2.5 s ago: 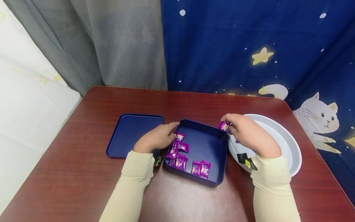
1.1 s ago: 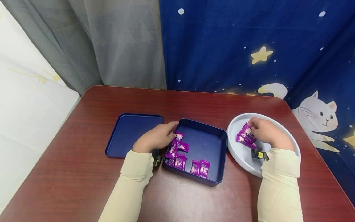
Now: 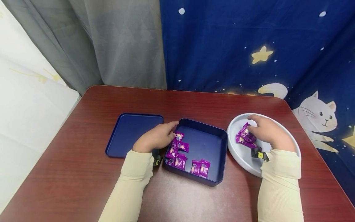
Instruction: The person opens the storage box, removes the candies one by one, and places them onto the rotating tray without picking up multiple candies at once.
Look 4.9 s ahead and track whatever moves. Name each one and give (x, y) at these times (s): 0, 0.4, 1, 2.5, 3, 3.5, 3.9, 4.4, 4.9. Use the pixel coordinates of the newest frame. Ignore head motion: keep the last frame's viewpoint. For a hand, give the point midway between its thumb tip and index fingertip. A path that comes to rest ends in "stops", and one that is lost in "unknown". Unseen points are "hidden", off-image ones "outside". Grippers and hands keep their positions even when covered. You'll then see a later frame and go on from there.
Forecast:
right hand: (245, 123) (235, 121) (212, 127) (178, 147) (181, 150) (183, 151) (186, 148) (189, 152) (184, 149)

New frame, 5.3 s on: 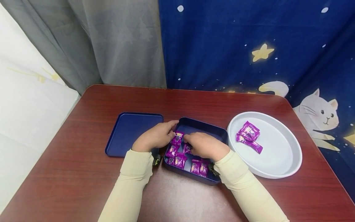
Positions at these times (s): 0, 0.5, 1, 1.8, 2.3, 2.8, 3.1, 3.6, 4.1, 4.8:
purple wrapped candy: (187, 148) (188, 147) (188, 145) (197, 137) (222, 126) (239, 128) (241, 131) (245, 130) stops
right hand: (185, 149) (186, 149) (185, 147) (196, 135) (220, 127) (238, 130) (241, 131) (244, 129) stops

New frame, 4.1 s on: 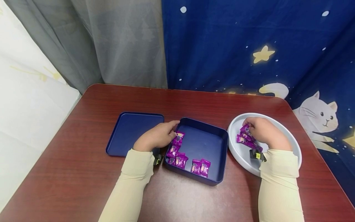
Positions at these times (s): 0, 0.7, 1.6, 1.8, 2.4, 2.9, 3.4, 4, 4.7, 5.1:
purple wrapped candy: (179, 138) (179, 138) (179, 138) (179, 138) (179, 138) (179, 138) (178, 138) (190, 145) (188, 143) (190, 142)
right hand: (244, 128) (245, 129) (240, 122) (234, 121) (197, 133) (183, 140) (178, 143) (185, 143) (187, 143) (187, 142)

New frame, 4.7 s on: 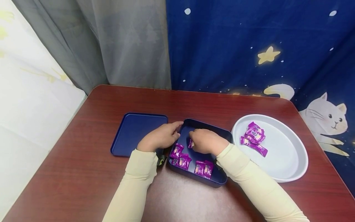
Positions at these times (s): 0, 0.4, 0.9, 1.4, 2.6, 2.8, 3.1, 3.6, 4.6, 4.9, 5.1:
purple wrapped candy: (191, 144) (193, 143) (199, 138) (206, 133) (256, 122) stops
right hand: (190, 144) (191, 143) (198, 138) (205, 133) (253, 123) (254, 124) (253, 125) (253, 126) (237, 121) (224, 123) (212, 128)

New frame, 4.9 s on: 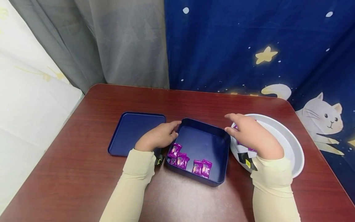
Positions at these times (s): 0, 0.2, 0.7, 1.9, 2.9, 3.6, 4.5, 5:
purple wrapped candy: (183, 161) (183, 161) (183, 161) (182, 162) (183, 152) (190, 139) (226, 126) (250, 122)
right hand: (222, 123) (211, 128) (183, 148) (180, 162) (182, 156) (191, 144) (224, 127) (245, 124)

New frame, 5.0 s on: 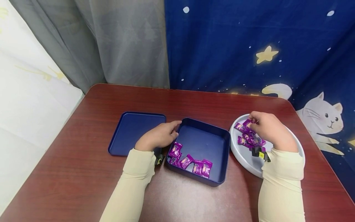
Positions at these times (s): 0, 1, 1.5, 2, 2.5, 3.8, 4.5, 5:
purple wrapped candy: (250, 122) (253, 126) (253, 127) stops
purple wrapped candy: (186, 162) (186, 162) (186, 162) (186, 162) (186, 162) (180, 159) (187, 145) (191, 133)
left hand: (177, 128) (175, 132) (176, 131) (176, 133) (174, 132) (172, 135) stops
right hand: (246, 124) (248, 128) (236, 123) (201, 136) (183, 152) (183, 159) (186, 146) (188, 134)

